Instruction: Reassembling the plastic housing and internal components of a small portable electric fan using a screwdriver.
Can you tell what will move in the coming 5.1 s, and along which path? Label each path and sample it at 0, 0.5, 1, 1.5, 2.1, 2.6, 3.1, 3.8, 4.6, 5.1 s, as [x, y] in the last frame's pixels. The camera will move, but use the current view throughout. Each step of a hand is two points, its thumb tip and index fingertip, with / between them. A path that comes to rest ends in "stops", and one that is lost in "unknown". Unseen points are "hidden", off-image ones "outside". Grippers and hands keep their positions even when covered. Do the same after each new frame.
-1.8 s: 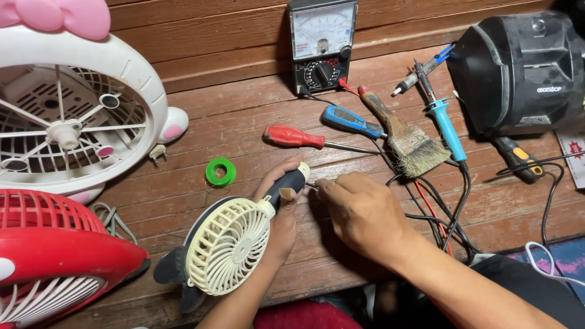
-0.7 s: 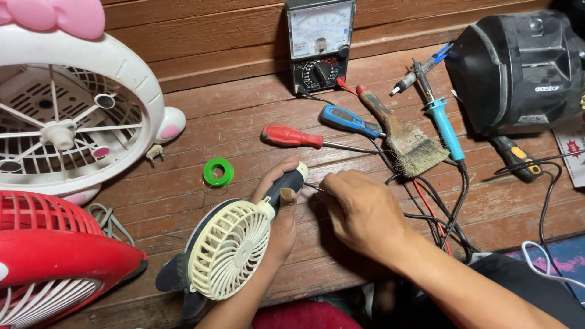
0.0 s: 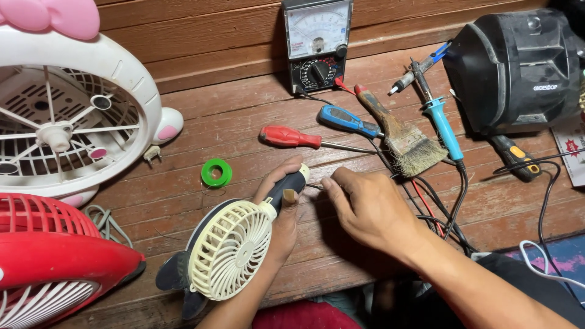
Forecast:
cream and navy handheld fan: [239, 238] [239, 237] [240, 236] [240, 237] [239, 236] [240, 236] [239, 234] [236, 233] [244, 162] [275, 160]
thin precision screwdriver: [322, 187] [322, 187] [322, 188] [320, 188] [328, 191] [331, 188] [331, 190] [326, 189] [341, 178] [325, 192]
left hand: [289, 189]/[294, 165] [291, 189]/[295, 166] [292, 188]/[295, 166] [292, 187]/[294, 165] [291, 186]/[294, 165] [294, 187]/[294, 165] [292, 185]/[294, 165] [284, 180]/[291, 162] [255, 181]/[286, 183] [254, 185]/[310, 184]
right hand: [328, 186]/[333, 190] [330, 190]/[335, 193] [332, 188]/[337, 195] [333, 194]/[333, 195] [330, 197]/[327, 191] [330, 193]/[330, 189] [330, 194]/[329, 191] [330, 192]/[327, 188] [337, 183]/[331, 174] [325, 194]/[320, 192]

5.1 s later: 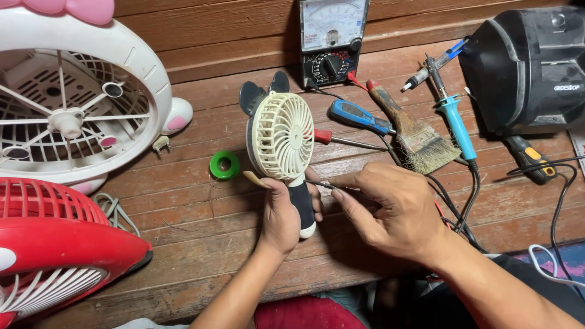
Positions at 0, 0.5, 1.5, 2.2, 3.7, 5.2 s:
cream and navy handheld fan: [284, 154] [309, 154] [314, 159] [313, 158] [308, 153] [309, 152]
thin precision screwdriver: [336, 187] [350, 189] [338, 192] [336, 190] [334, 187] [345, 189]
left hand: [263, 178]/[319, 179] [295, 173]/[326, 192] [303, 175]/[325, 199] [305, 176]/[326, 197] [295, 167]/[323, 196] [296, 164]/[324, 192]
right hand: [337, 189]/[331, 187] [341, 186]/[340, 194] [341, 183]/[342, 208] [342, 185]/[346, 200] [336, 192]/[344, 201] [335, 190]/[341, 185]

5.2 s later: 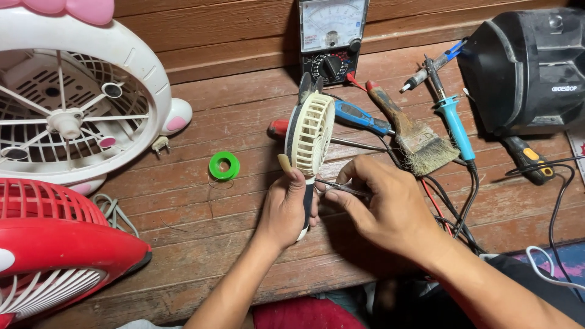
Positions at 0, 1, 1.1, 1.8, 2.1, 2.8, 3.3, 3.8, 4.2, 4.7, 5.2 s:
right hand: [335, 189]/[341, 185] [346, 181]/[343, 187] [340, 186]/[340, 187] [341, 184]/[341, 184] [342, 185]/[340, 182] [339, 187]/[337, 180] [337, 189]/[336, 177] [340, 185]/[337, 180] [336, 189]/[334, 177] [339, 185]/[336, 180] [335, 189]/[334, 181]

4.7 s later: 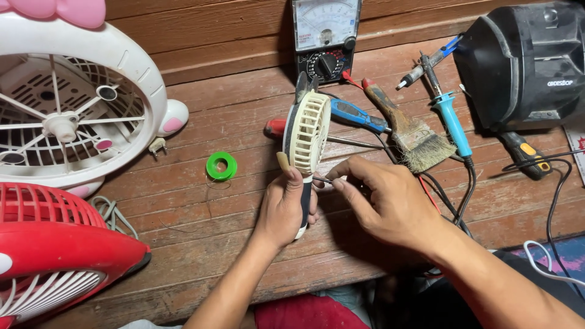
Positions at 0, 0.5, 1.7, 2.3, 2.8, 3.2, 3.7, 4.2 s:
cream and navy handheld fan: [305, 151] [305, 150] [256, 143] [266, 138] [240, 131] [243, 137] [238, 148] [255, 151]
thin precision screwdriver: [338, 183] [340, 184] [333, 171] [337, 172] [338, 171] [337, 172] hidden hidden
left hand: [292, 164]/[320, 190] [294, 163]/[322, 188] [276, 155]/[294, 160] [294, 165]/[283, 165] [267, 149]/[264, 152] [259, 153]/[280, 155] [275, 163]/[278, 151] [324, 174]/[287, 140]
right hand: [335, 183]/[332, 179] [331, 187]/[330, 179] [345, 177]/[344, 172] [343, 184]/[344, 170] [344, 180]/[344, 170] [343, 186]/[344, 170] [310, 207]/[311, 178] [324, 196]/[322, 170]

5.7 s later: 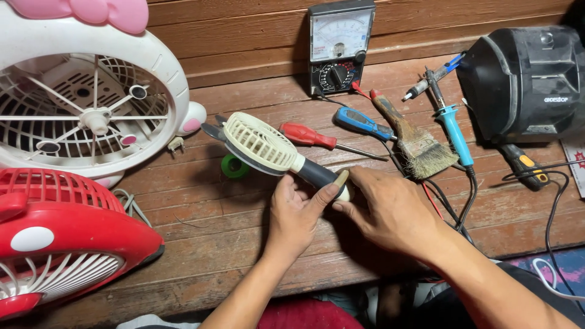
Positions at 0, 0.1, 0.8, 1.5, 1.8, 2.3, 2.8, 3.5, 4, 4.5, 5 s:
cream and navy handheld fan: [278, 154] [279, 155] [290, 152] [284, 155] [284, 156] [278, 155] [271, 144] [279, 135] [300, 140] [301, 137] [279, 144]
left hand: [336, 187]/[313, 173] [341, 187]/[318, 171] [336, 181]/[311, 158] [241, 175]/[315, 155] [239, 176]/[315, 155] [320, 180]/[303, 169] [321, 176]/[308, 163] [328, 175]/[313, 155] [336, 186]/[324, 168] [333, 184]/[323, 174] [326, 176]/[317, 166]
right hand: [340, 206]/[352, 191] [340, 204]/[353, 188] [369, 172]/[357, 155] [353, 174]/[351, 153] [353, 175]/[351, 154] [352, 185]/[347, 159] [338, 189]/[332, 163] [331, 198]/[328, 172] [329, 202]/[332, 177] [327, 207]/[332, 185] [330, 199]/[334, 173]

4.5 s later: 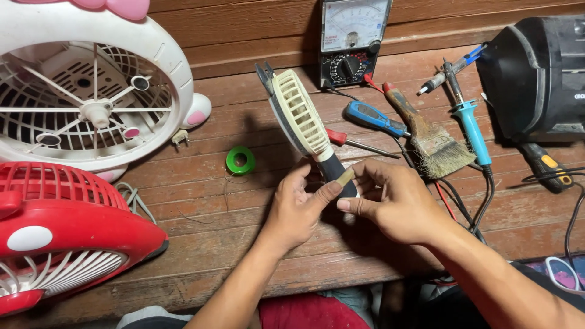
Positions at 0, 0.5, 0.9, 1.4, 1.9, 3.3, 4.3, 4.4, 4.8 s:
cream and navy handheld fan: [311, 133] [288, 141] [286, 134] [286, 136] [287, 137] [288, 145] [289, 146] [289, 147] [261, 142]
left hand: [343, 184]/[332, 172] [336, 176]/[326, 164] [314, 157]/[318, 142] [311, 157]/[316, 141] [310, 157]/[317, 143] [345, 170]/[322, 150] [348, 182]/[321, 164] [344, 183]/[316, 165] [323, 167]/[294, 157]
right hand: [337, 208]/[341, 185] [340, 201]/[345, 173] [357, 199]/[342, 174] [351, 200]/[337, 176] [347, 202]/[335, 178] [344, 192]/[340, 182] [378, 170]/[378, 158] [397, 154]/[397, 142] [400, 162]/[406, 158]

